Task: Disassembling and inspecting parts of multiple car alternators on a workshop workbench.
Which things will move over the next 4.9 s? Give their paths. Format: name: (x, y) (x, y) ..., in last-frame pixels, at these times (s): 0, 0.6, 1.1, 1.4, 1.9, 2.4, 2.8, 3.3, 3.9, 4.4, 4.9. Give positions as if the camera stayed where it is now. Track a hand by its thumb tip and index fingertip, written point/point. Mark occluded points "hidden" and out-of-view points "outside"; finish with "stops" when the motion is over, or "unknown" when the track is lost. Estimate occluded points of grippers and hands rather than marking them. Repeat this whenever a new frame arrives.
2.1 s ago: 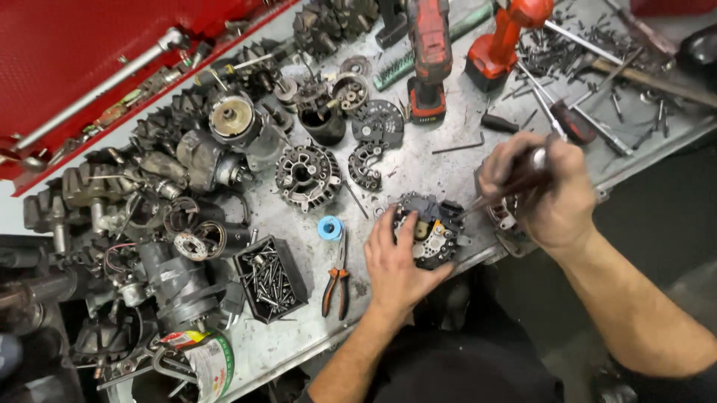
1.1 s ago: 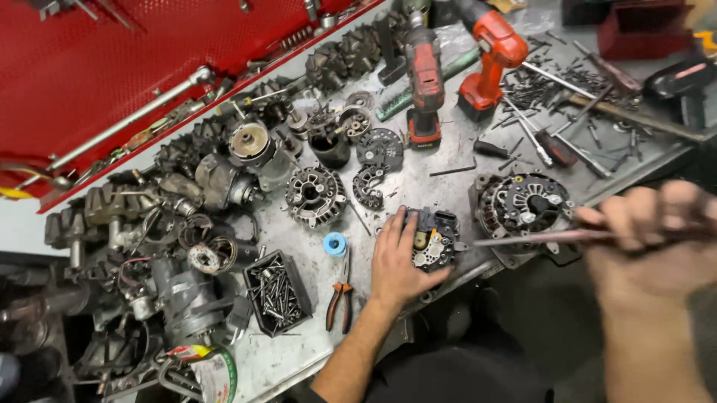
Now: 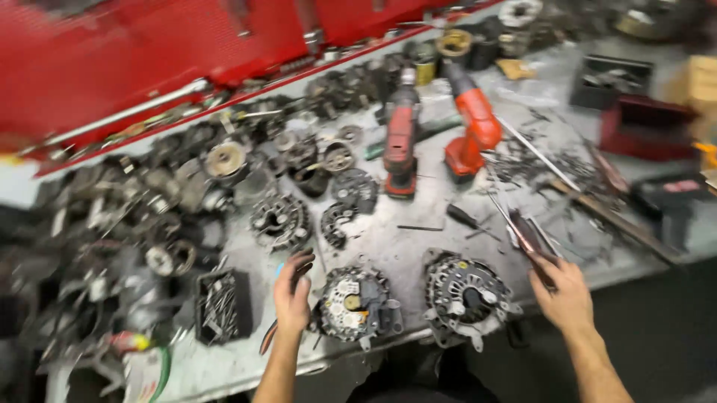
alternator with black regulator: (355, 305) (355, 305) (355, 305) (355, 305) (355, 321) (365, 309) (355, 311) (349, 315) (351, 317) (340, 321) (340, 321)
long screwdriver with reddish-brown handle: (522, 238) (491, 239) stops
round black plastic alternator cover: (354, 190) (354, 194) (341, 231) (332, 374) (325, 337) (340, 321) (337, 315) (342, 313) (348, 313) (337, 319) (337, 319)
left hand: (317, 288)/(317, 260) (363, 206)/(343, 203) (336, 248)/(326, 234) (306, 365)/(318, 344) (318, 389)/(296, 307) (336, 354)/(338, 287) (340, 355)/(341, 289) (333, 315)/(332, 278) (334, 319)/(326, 289) (274, 294)/(291, 292) (344, 261)/(341, 257)
right hand: (531, 274)/(534, 254) (528, 293)/(538, 272) (575, 380)/(584, 380) (380, 361)/(388, 322) (351, 358)/(368, 343) (351, 376)/(361, 366) (352, 336)/(363, 290) (484, 291)/(493, 276) (476, 266)/(473, 257) (490, 259)/(493, 262) (513, 258)/(520, 245)

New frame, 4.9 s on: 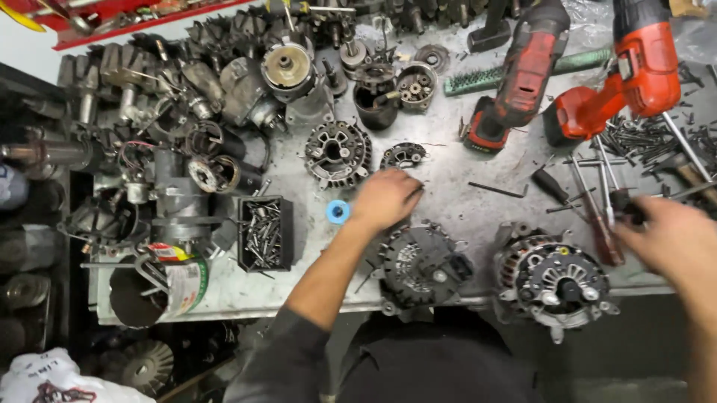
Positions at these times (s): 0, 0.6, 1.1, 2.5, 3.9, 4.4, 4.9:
alternator with black regulator: (419, 268) (411, 258) (409, 262) (413, 262) (417, 263) (421, 258) (412, 251)
long screwdriver with reddish-brown handle: (595, 213) (595, 213) (595, 213) (595, 213) (595, 213) (595, 213) (626, 195)
round black plastic alternator cover: (421, 266) (409, 258) (408, 262) (413, 260) (419, 260) (424, 256) (415, 247)
left hand: (420, 196)/(415, 190) (426, 175)/(430, 172) (424, 173)/(424, 174) (388, 277)/(394, 263) (395, 279)/(394, 264) (398, 279)/(399, 266) (383, 283)/(392, 268)
right hand: (617, 233)/(631, 220) (438, 290)/(454, 279) (440, 297)/(437, 265) (431, 287)/(440, 271) (439, 309)/(448, 293) (650, 229)/(666, 222) (623, 222)/(659, 214)

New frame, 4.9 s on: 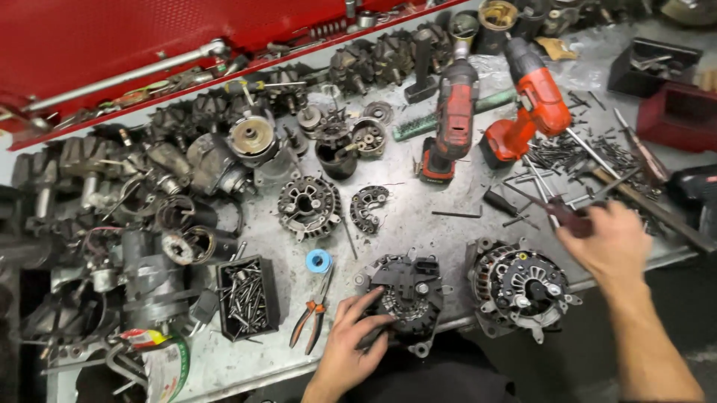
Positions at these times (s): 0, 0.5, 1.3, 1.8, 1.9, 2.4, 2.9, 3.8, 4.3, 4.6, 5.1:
alternator with black regulator: (403, 299) (390, 320) (393, 315) (389, 316) (411, 322) (411, 322) (411, 322) (411, 322) (411, 322) (411, 322) (417, 305)
long screwdriver with reddish-brown handle: (555, 209) (548, 304) (439, 339) (437, 337) (422, 324) (436, 353) (442, 365) (449, 368) (443, 357) (432, 367) (468, 357)
round black plastic alternator cover: (404, 294) (391, 317) (390, 313) (384, 317) (407, 329) (407, 329) (407, 329) (407, 329) (407, 329) (407, 329) (419, 307)
left hand: (384, 338)/(390, 319) (354, 310)/(358, 284) (410, 337)/(412, 321) (411, 335)/(413, 318) (391, 335)/(397, 304) (446, 373)/(449, 326) (472, 381)/(465, 334) (448, 393)/(476, 349) (431, 377)/(437, 344) (416, 394)/(447, 334) (433, 337)/(401, 265)
right hand: (560, 231)/(583, 219) (562, 296)/(563, 274) (437, 346)/(439, 307) (423, 344)/(428, 307) (403, 337)/(414, 319) (424, 340)/(422, 323) (433, 329)/(435, 323) (495, 390)/(485, 340) outside/(452, 350) outside/(419, 353) (454, 350)/(440, 337)

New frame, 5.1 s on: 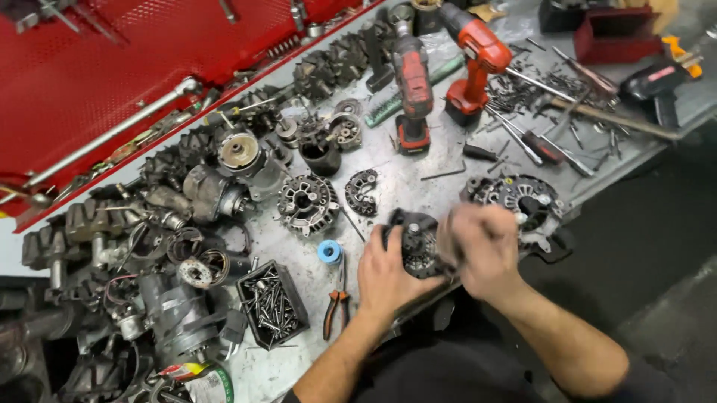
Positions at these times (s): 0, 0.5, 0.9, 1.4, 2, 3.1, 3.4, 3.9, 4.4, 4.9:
alternator with black regulator: (417, 246) (415, 265) (394, 258) (408, 268) (415, 262) (423, 246) (423, 246) (423, 246) (420, 266) (396, 251)
long screwdriver with reddish-brown handle: (462, 241) (435, 223) (388, 202) (394, 220) (414, 236) (380, 245) (397, 237) (396, 231) (385, 242) (372, 255)
round black plastic alternator cover: (419, 246) (415, 263) (396, 256) (407, 267) (413, 263) (426, 241) (426, 241) (426, 241) (415, 246) (404, 251)
steel T-handle socket wrench: (520, 141) (520, 141) (520, 141) (520, 141) (520, 141) (521, 148) (539, 118) (434, 239) (442, 226) (451, 209)
left hand: (443, 279)/(395, 224) (417, 297)/(396, 236) (460, 361)/(412, 280) (411, 297)/(388, 231) (446, 276)/(386, 239) (386, 218)/(390, 230) (409, 213)/(407, 223) (410, 207)/(414, 219) (408, 223)/(407, 232) (398, 243)/(392, 244)
right hand: (449, 240)/(438, 243) (429, 208)/(424, 229) (392, 173)/(388, 212) (388, 199)/(398, 233) (422, 215)/(416, 245) (490, 152)/(496, 147) (531, 137)/(538, 131) (422, 293)/(423, 226) (419, 287)/(429, 259) (471, 207)/(444, 216)

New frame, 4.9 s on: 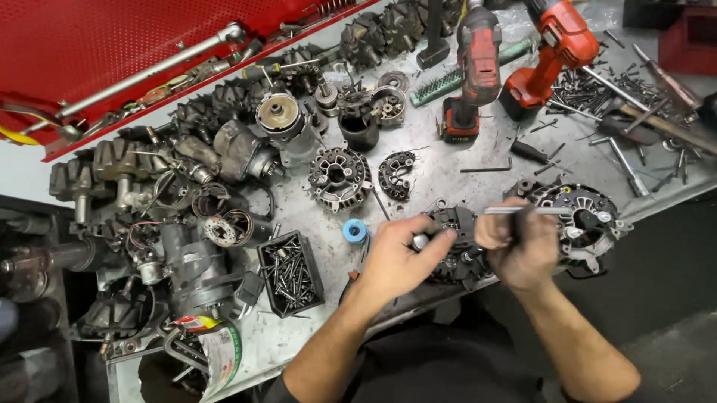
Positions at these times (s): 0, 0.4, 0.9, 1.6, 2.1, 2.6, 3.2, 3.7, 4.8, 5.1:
long screwdriver with reddish-brown handle: (419, 243) (421, 261) (378, 287) (436, 252) (434, 252) (420, 255) (344, 271) (316, 279) (331, 264) (331, 264)
steel T-handle socket wrench: (522, 213) (502, 224) (581, 215) hidden hidden (534, 209) (495, 237) (512, 227) (481, 230) (498, 237)
left hand: (451, 237)/(442, 236) (449, 263)/(443, 252) (454, 276)/(432, 254) (461, 260)/(443, 245) (464, 262)/(442, 243) (447, 258)/(436, 247) (370, 262)/(359, 256) (331, 234)/(313, 224) (493, 255)/(468, 214) (484, 248)/(470, 218)
right hand: (542, 213)/(507, 217) (503, 234)/(483, 230) (572, 215)/(577, 199) (584, 169)/(590, 161) (610, 181)/(623, 191) (518, 244)/(514, 224) (476, 254)/(485, 239) (473, 243)/(500, 229) (476, 256)/(490, 240) (473, 251)/(492, 233)

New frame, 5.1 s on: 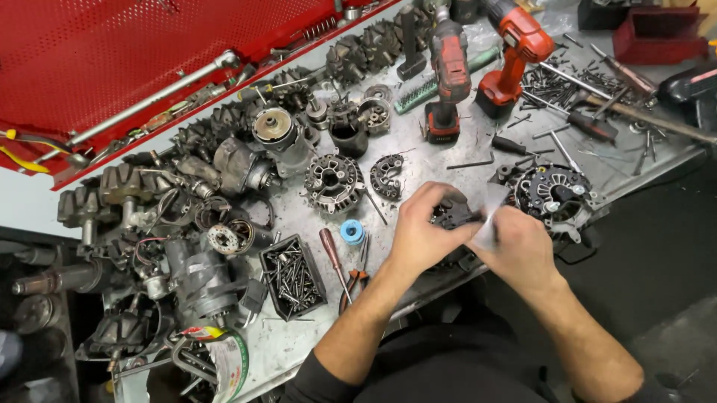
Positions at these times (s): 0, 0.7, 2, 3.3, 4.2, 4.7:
alternator with black regulator: (453, 229) (451, 236) (437, 244) (444, 246) (443, 248) (455, 239)
round black plastic alternator cover: (453, 223) (451, 234) (439, 238) (442, 243) (441, 245) (458, 237)
steel T-handle socket wrench: (488, 215) (467, 212) hidden (445, 233) (460, 244) (575, 191)
left hand: (477, 226)/(460, 199) (471, 228)/(460, 210) (452, 259)/(440, 192) (427, 277)/(436, 211) (425, 289)/(442, 214) (416, 275)/(451, 209)
right hand: (468, 235)/(484, 216) (469, 237)/(476, 213) (449, 191)/(440, 151) (464, 279)/(438, 240) (443, 255)/(450, 244) (562, 183)/(564, 174)

